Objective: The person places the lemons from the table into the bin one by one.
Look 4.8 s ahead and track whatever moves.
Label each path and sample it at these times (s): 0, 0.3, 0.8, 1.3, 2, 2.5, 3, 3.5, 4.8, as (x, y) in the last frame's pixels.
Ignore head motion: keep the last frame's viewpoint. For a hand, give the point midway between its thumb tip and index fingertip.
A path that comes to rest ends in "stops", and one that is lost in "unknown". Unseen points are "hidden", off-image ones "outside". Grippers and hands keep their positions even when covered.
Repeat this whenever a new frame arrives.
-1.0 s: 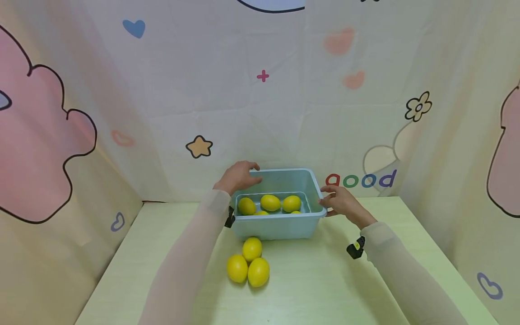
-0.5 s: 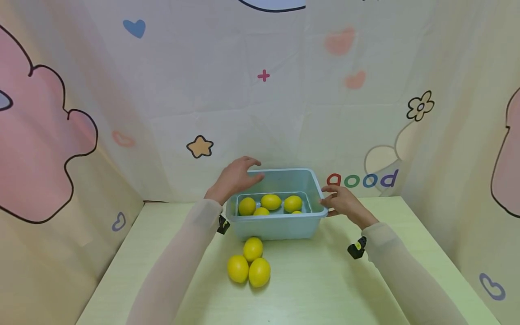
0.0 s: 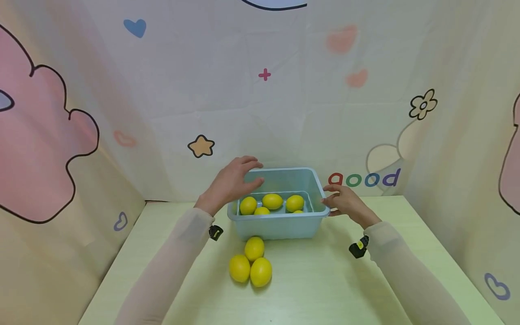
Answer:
left hand: (265, 174) (267, 180) (264, 194) (260, 214) (259, 241) (257, 260) (255, 264) (253, 266) (246, 274)

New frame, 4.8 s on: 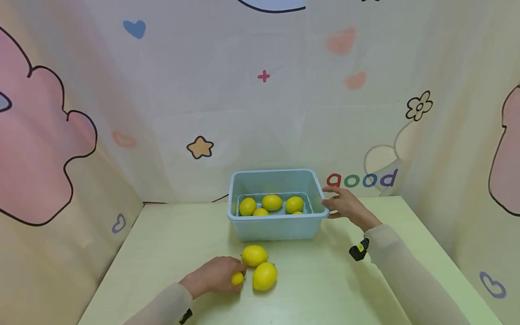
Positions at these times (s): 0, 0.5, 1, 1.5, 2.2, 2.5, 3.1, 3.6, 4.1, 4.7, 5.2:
yellow lemon: (236, 277) (233, 278) (233, 269) (231, 247) (237, 227) (245, 217) (254, 195) (254, 184) (257, 174) (258, 177) (251, 186)
left hand: (246, 275) (242, 277) (244, 266) (242, 245) (248, 225) (255, 217) (264, 195) (263, 185) (266, 176) (267, 180) (267, 187)

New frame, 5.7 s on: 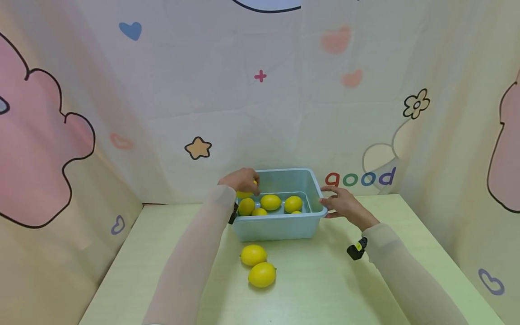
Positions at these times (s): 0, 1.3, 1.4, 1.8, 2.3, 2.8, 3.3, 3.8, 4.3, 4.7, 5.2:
yellow lemon: (247, 189) (248, 214) stops
left hand: (262, 190) (269, 183) (269, 183) (267, 185) (267, 193) (270, 211) (271, 238) (269, 258) (270, 265) (271, 270) (271, 273)

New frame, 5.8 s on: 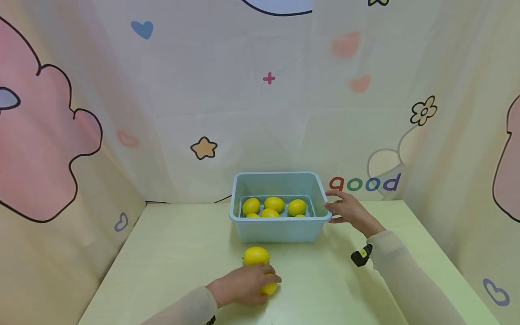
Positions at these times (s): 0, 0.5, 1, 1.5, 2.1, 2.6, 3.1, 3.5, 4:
yellow lemon: (267, 286) (267, 288) (267, 290) (266, 279) (263, 255) (266, 227) (269, 206) (267, 196) (265, 187)
left hand: (276, 280) (278, 284) (275, 284) (275, 275) (274, 251) (278, 224) (280, 205) (279, 196) (277, 188)

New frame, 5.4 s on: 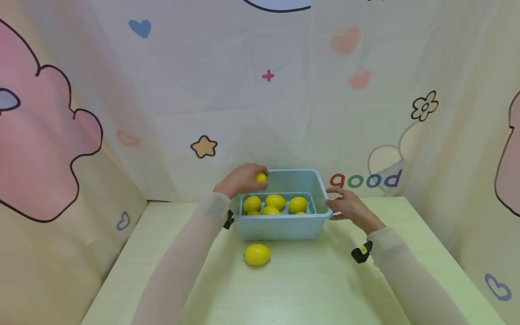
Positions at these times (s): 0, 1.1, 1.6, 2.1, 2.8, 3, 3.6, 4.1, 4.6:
yellow lemon: (259, 178) (258, 185) (249, 211) stops
left hand: (270, 180) (267, 188) (266, 189) (268, 186) (270, 187) (271, 189) (270, 198) (267, 212) (270, 233)

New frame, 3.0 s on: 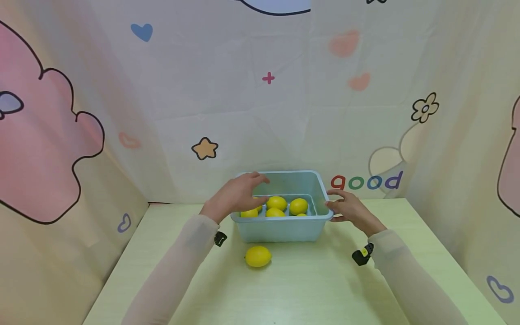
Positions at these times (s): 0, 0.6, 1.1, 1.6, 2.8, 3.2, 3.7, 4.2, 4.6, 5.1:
yellow lemon: (258, 256) (258, 256) (258, 256) (258, 256) (260, 258) (261, 259) (261, 259) (260, 262) (258, 265) (256, 267)
left hand: (271, 190) (271, 200) (267, 213) (271, 234) (268, 255) (269, 257) (267, 255) (267, 258) (266, 260) (266, 266)

